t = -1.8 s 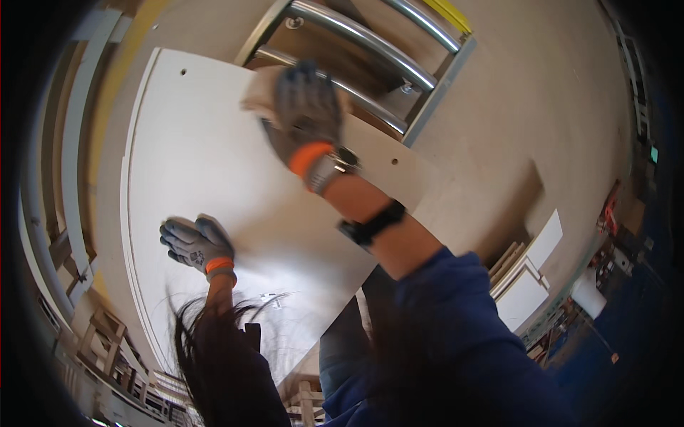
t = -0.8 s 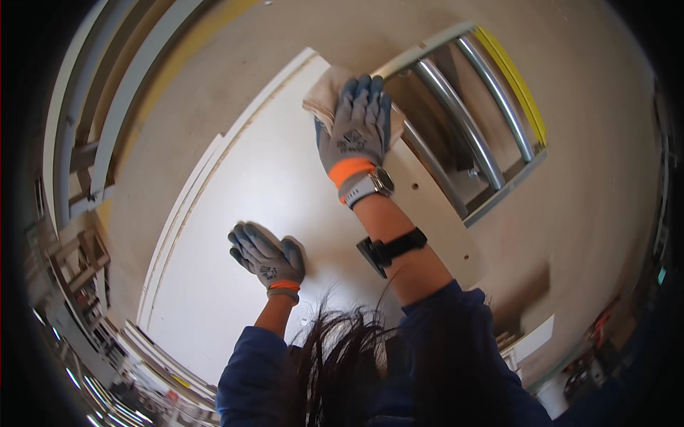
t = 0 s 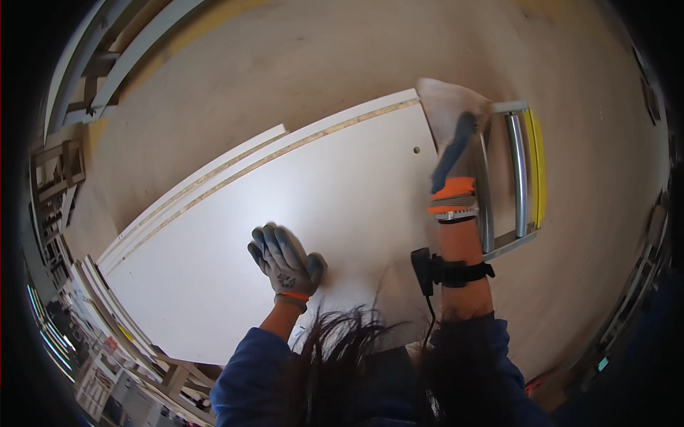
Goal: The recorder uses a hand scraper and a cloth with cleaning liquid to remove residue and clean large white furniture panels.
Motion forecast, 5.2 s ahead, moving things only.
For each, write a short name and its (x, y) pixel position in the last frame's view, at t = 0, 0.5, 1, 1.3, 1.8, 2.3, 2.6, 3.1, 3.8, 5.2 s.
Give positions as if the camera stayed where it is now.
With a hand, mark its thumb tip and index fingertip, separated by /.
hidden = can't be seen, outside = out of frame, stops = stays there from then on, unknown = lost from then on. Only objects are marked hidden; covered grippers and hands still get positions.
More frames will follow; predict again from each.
beige folded cleaning cloth: (453, 115) (412, 102) (393, 104) (236, 176) (177, 216) (149, 242) (188, 203) (173, 214) (154, 226) (111, 259)
left hand: (309, 257)/(275, 230) (316, 260)/(279, 230) (327, 257)/(292, 228) (307, 276)/(281, 244) (171, 293)/(155, 291) (166, 301)/(150, 298) (167, 298)/(151, 296) (171, 296)/(154, 293) (174, 299)/(161, 294) (148, 318)/(138, 313)
right hand: (462, 111)/(451, 115) (380, 122)/(397, 82) (373, 113)/(385, 92) (235, 201)/(228, 162) (176, 240)/(164, 213) (152, 266)/(139, 244) (181, 208)/(178, 184) (174, 215)/(164, 199) (155, 232)/(149, 213) (119, 268)/(110, 257)

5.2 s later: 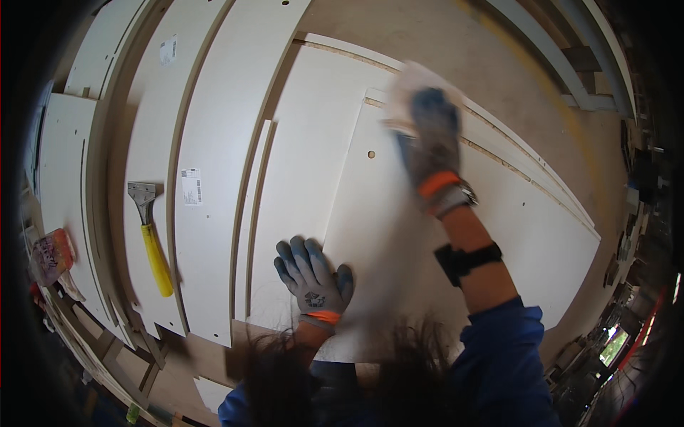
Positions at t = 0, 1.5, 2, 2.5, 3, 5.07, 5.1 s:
beige folded cleaning cloth: (423, 101) (346, 196) (322, 266) (319, 284) (321, 307) (505, 331) (514, 330)
left hand: (341, 267)/(307, 240) outside/(269, 407) outside (301, 407)/(296, 397) (286, 407)/(278, 397) (446, 336)/(443, 327) (455, 335)/(456, 325)
right hand: (400, 128)/(418, 94) (339, 228)/(328, 193) (321, 293)/(306, 266) (318, 305)/(305, 285) (312, 322)/(307, 303) (485, 339)/(502, 329) (497, 334)/(515, 325)

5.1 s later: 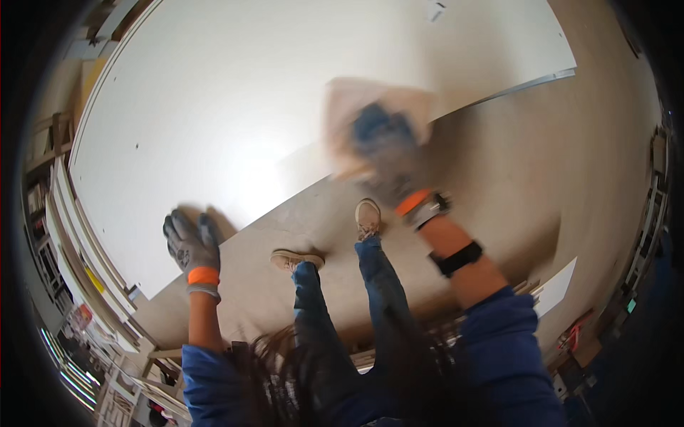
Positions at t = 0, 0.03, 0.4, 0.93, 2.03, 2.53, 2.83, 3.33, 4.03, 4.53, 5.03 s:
beige folded cleaning cloth: (376, 126) (411, 109) (409, 106) (460, 72) (520, 79) (503, 74) (555, 63) (537, 17) outside outside outside
right hand: (346, 171)/(346, 129) (379, 143)/(389, 101) (387, 127)/(397, 92) (413, 101)/(419, 72) (482, 93)/(502, 74) (477, 92)/(494, 63) (540, 67)/(554, 58) (518, 20)/(530, 3) outside outside outside

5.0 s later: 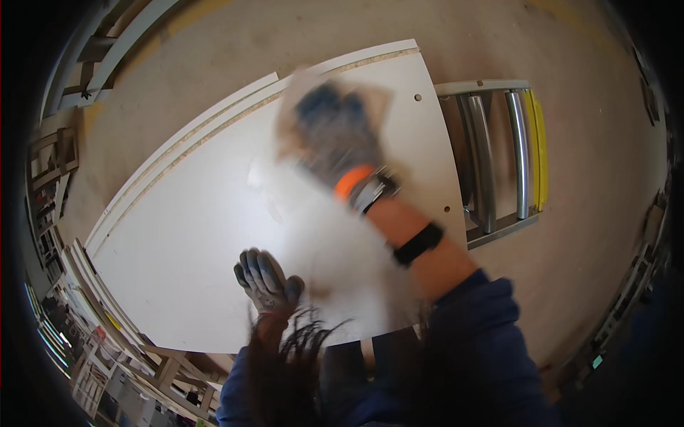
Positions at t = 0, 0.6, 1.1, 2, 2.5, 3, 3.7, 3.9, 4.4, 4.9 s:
beige folded cleaning cloth: (329, 117) (331, 254) (218, 214) (226, 161) (316, 230) (420, 247) (261, 228) (236, 268) (223, 181) (229, 268)
left hand: (291, 275)/(262, 253) (291, 275)/(259, 253) (195, 277)/(171, 271) (183, 266)/(160, 260) (175, 265)/(155, 258) (174, 260)/(154, 255) (166, 282)/(147, 271) (165, 282)/(146, 272) (168, 283)/(149, 272) (167, 288)/(150, 276)
right hand: (299, 148)/(304, 103) (340, 286)/(313, 266) (205, 233)/(196, 207) (216, 188)/(204, 154) (300, 263)/(294, 227) (389, 249)/(422, 225) (245, 248)/(248, 220) (234, 286)/(229, 266) (217, 201)/(210, 169) (229, 287)/(218, 266)

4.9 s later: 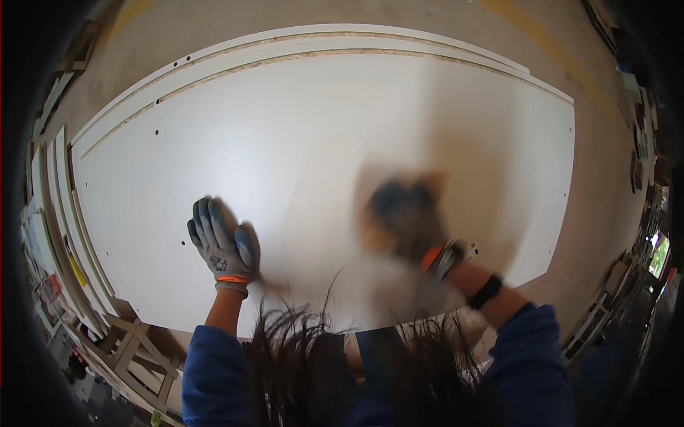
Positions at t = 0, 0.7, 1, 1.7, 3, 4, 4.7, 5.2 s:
beige folded cleaning cloth: (399, 207) (519, 117) (323, 79) (166, 147) (247, 134) (233, 257) (294, 304) (292, 202)
left hand: (241, 225)/(212, 199) (246, 226)/(214, 198) (251, 225)/(220, 197) (155, 244)/(134, 232) (152, 244)/(134, 224) (143, 243)/(127, 224) (139, 236)/(125, 217) (153, 246)/(135, 225)
right hand: (379, 235)/(377, 203) (495, 94)/(515, 96) (290, 115)/(309, 72) (156, 159)/(161, 130) (220, 164)/(227, 129) (221, 273)/(226, 251) (264, 305)/(290, 290) (260, 200)/(291, 182)

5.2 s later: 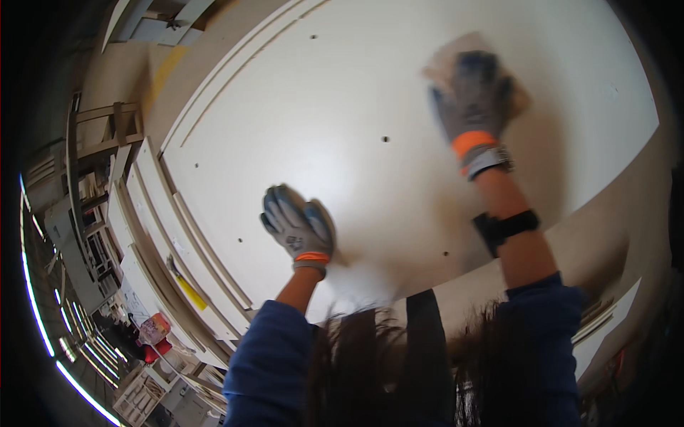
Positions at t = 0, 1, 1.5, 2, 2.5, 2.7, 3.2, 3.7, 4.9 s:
beige folded cleaning cloth: (476, 79) (261, 154) outside (277, 135) (260, 69) (260, 205) (239, 86) (337, 111) (328, 274)
left hand: (315, 205)/(284, 186) (239, 236)/(227, 227) (238, 239)/(223, 228) (242, 236)/(227, 228) (242, 232)/(223, 225) (236, 264)/(219, 254) (271, 287)/(267, 275) (280, 280)/(280, 278) (271, 275)/(271, 274)
right hand: (443, 93)/(466, 62) (268, 184)/(256, 155) outside (277, 163)/(262, 134) (256, 94)/(251, 66) (260, 231)/(251, 208) (244, 119)/(229, 92) (345, 158)/(326, 126) (344, 299)/(311, 277)

